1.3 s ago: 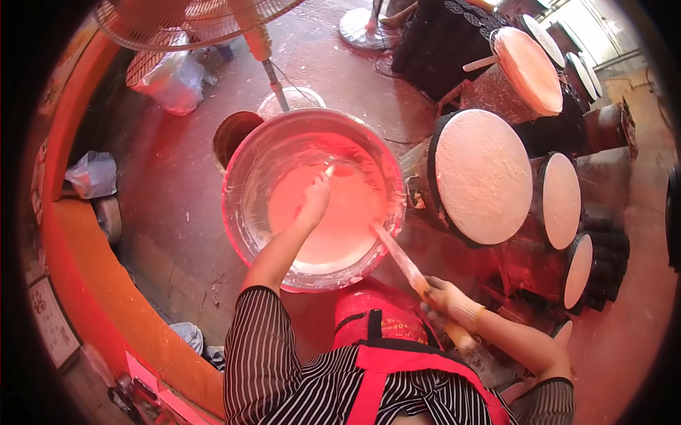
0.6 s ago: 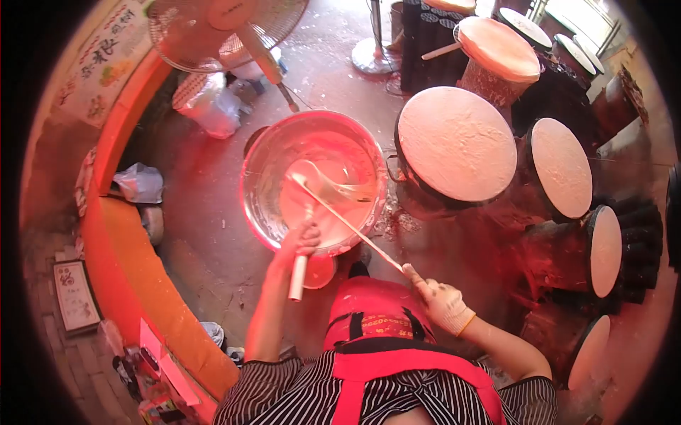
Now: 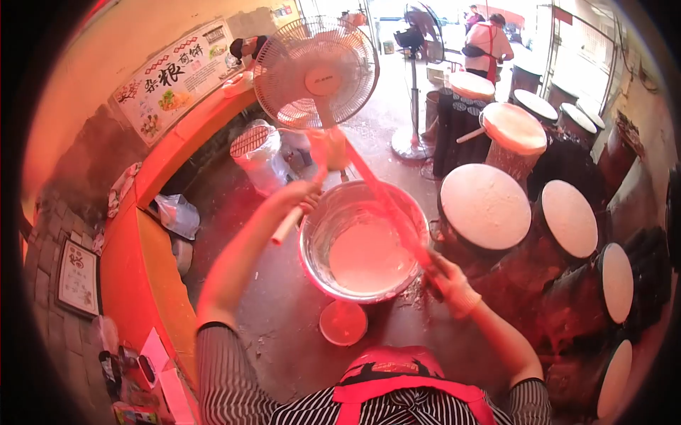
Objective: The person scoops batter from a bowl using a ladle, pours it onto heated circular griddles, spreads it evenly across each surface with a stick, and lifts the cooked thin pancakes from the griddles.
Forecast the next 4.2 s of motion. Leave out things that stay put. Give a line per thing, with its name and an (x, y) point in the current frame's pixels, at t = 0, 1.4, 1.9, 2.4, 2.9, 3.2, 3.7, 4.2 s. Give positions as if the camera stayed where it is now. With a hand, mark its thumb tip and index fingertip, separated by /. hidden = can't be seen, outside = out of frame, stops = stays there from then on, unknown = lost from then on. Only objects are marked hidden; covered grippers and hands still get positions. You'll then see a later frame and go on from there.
metal ladle with wooden handle: (316, 181) hidden hidden hidden hidden hidden (605, 400) (594, 403)
long flat wooden spreading stick: (392, 210) hidden hidden outside outside outside hidden hidden

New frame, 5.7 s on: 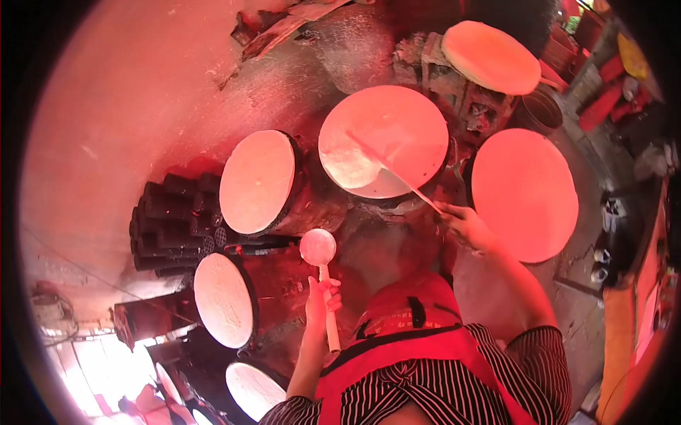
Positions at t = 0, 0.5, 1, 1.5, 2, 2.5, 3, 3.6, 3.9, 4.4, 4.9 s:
metal ladle with wooden handle: (323, 276) (283, 330) (285, 327) (305, 317) (352, 295) (366, 279) (369, 214) (337, 259) (317, 289) (423, 313) (536, 298)
long flat wooden spreading stick: (410, 186) (308, 174) (358, 208) (382, 209) (431, 179) (423, 180) (446, 183) (431, 216) (439, 204) (536, 136) (536, 116)
left hand: (310, 276)/(335, 283) (282, 334)/(296, 339) (288, 331)/(297, 335) (298, 319)/(318, 326) (343, 297)/(365, 295) (367, 284)/(376, 285) (378, 216)/(379, 221) (337, 258)/(344, 264) (327, 301)/(326, 305) (419, 321)/(429, 322) (535, 319)/(542, 312)
right hand: (448, 212)/(440, 204) (310, 194)/(312, 184) (360, 224)/(365, 211) (391, 230)/(387, 226) (447, 205)/(442, 194) (443, 209)/(440, 197) (456, 222)/(456, 210) (444, 253)/(446, 236) (444, 224)/(443, 211) (542, 176)/(540, 173) (570, 153)/(569, 150)

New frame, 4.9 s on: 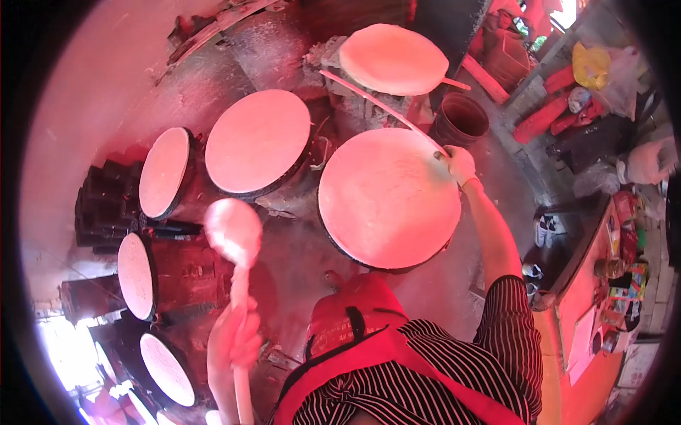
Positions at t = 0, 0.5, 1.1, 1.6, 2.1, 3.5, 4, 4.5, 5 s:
metal ladle with wooden handle: (239, 287) (258, 258) (217, 127) (284, 166) (432, 196) (288, 336) (322, 353) (342, 367) (363, 384)
long flat wooden spreading stick: (396, 115) (435, 16) (331, 66) (433, 116) (472, 232) (423, 243) (454, 235) (463, 218) (444, 201)
thin round cooked pancake: (389, 199) (437, 122) (389, 54) stops
left hand: (234, 306)/(250, 305) (257, 263)/(267, 268) (213, 133)/(221, 138) (287, 174)/(298, 181) (421, 202)/(417, 200) (290, 339)/(298, 339) (326, 346)/(325, 349) (331, 362)/(341, 353) (352, 378)/(361, 374)
right hand: (439, 153)/(442, 151) (466, 51)/(470, 48) (368, 66)/(369, 61) (443, 151)/(435, 159) (474, 284)/(471, 268) (423, 266)/(426, 252) (457, 248)/(455, 236) (473, 227)/(465, 216) (461, 216)/(450, 209)

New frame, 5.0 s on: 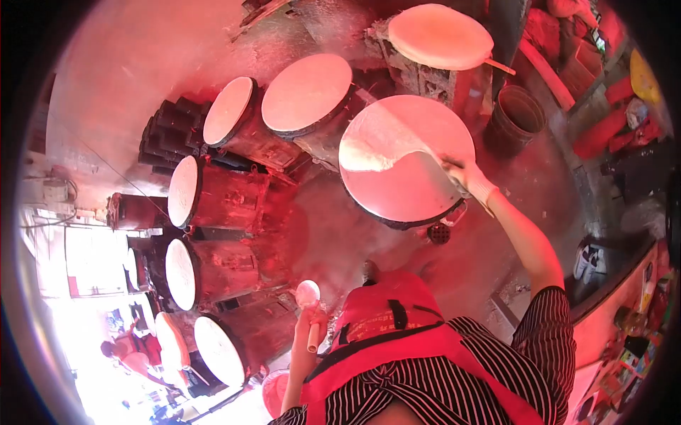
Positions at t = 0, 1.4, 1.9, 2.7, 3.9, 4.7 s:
metal ladle with wooden handle: (312, 313) (241, 293) (260, 295) (305, 293) (331, 220) (255, 255)
long flat wooden spreading stick: (431, 152) (324, 226) (368, 237) (394, 204) (416, 233) (386, 249)
left hand: (306, 303)/(314, 302) (234, 289)/(245, 295) (259, 295)/(266, 300) (296, 294)/(310, 302) (337, 227)/(333, 229) (259, 263)/(257, 264)
right hand: (446, 170)/(440, 165) (319, 238)/(330, 228) (366, 260)/(368, 248) (406, 230)/(410, 213) (405, 276)/(415, 266) (379, 277)/(388, 267)

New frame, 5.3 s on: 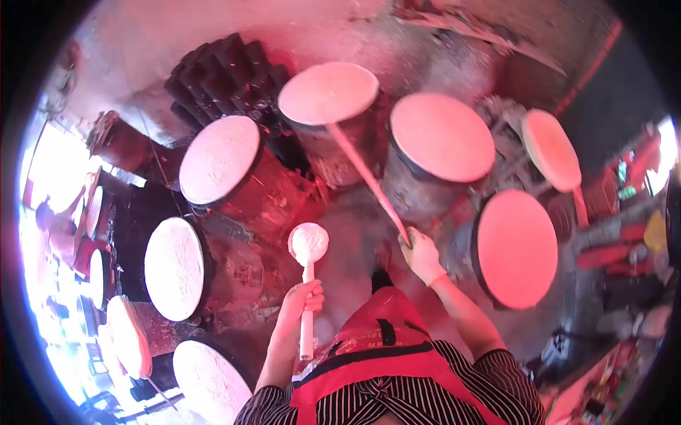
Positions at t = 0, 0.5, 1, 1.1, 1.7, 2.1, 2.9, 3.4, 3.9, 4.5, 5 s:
metal ladle with wooden handle: (309, 274) (258, 170) (237, 105) (235, 99) (280, 74) (334, 70) (344, 51) (333, 47) (290, 67) (265, 89) (262, 110)
long flat wooden spreading stick: (372, 186) (379, 54) (340, 33) (340, 14) (529, 25) (521, 89) (424, 75) (363, 84) (348, 81) (345, 76) (333, 71)
thin round cooked pancake: (328, 92) (328, 92) (323, 88) (318, 74) (496, 92) (546, 120) (548, 138) stops
left hand: (317, 281)/(314, 286) (261, 175)/(268, 174) (238, 107)/(243, 106) (236, 100)/(241, 100) (278, 77)/(277, 76) (327, 69)/(332, 68) (348, 51)/(348, 57) (328, 53)/(326, 53) (292, 68)/(292, 72) (263, 85)/(277, 91) (264, 111)/(278, 121)
right hand: (401, 239)/(408, 237) (383, 68)/(386, 71) (354, 53)/(360, 58) (345, 40)/(351, 45) (537, 65)/(541, 69) (558, 112)/(559, 105) (439, 94)/(432, 104) (352, 110)/(363, 102) (339, 93)/(346, 92) (345, 85)/(350, 83) (349, 81)/(348, 80)

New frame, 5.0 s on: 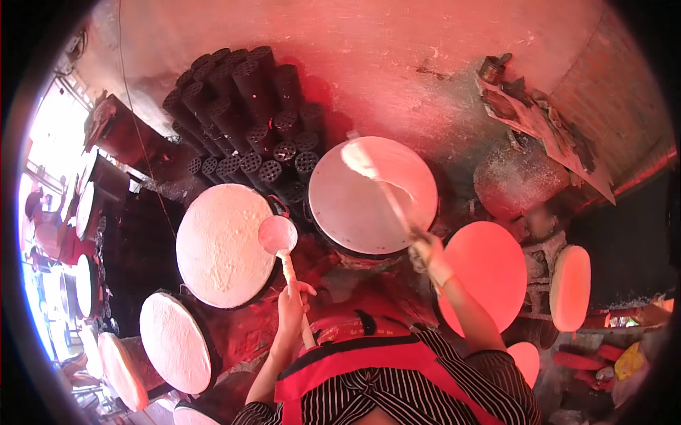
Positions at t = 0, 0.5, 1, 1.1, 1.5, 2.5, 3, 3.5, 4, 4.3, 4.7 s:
metal ladle with wooden handle: (288, 268) (284, 289) (294, 311) (299, 312) (293, 292) (200, 336) (217, 341) (265, 336) (315, 329) (311, 324) (302, 323)
long flat wooden spreading stick: (394, 204) (389, 209) (418, 194) (401, 173) (432, 206) (304, 250) (321, 264) (375, 277) (425, 255) (414, 256) (389, 248)
left hand: (291, 275)/(311, 293) (298, 293)/(313, 306) (307, 315)/(326, 321) (308, 318)/(330, 323) (305, 298)/(320, 310) (217, 350)/(226, 358) (217, 353)/(239, 361) (276, 349)/(288, 359) (322, 340)/(338, 348) (315, 337)/(322, 333) (305, 332)/(311, 335)
right hand: (413, 236)/(410, 224) (430, 237)/(418, 224) (439, 203)/(429, 197) (430, 195)/(421, 189) (443, 237)/(437, 227) (293, 273)/(301, 261) (318, 289)/(323, 277) (383, 306)/(384, 295) (431, 279)/(429, 267) (408, 270)/(413, 256) (386, 263)/(392, 249)

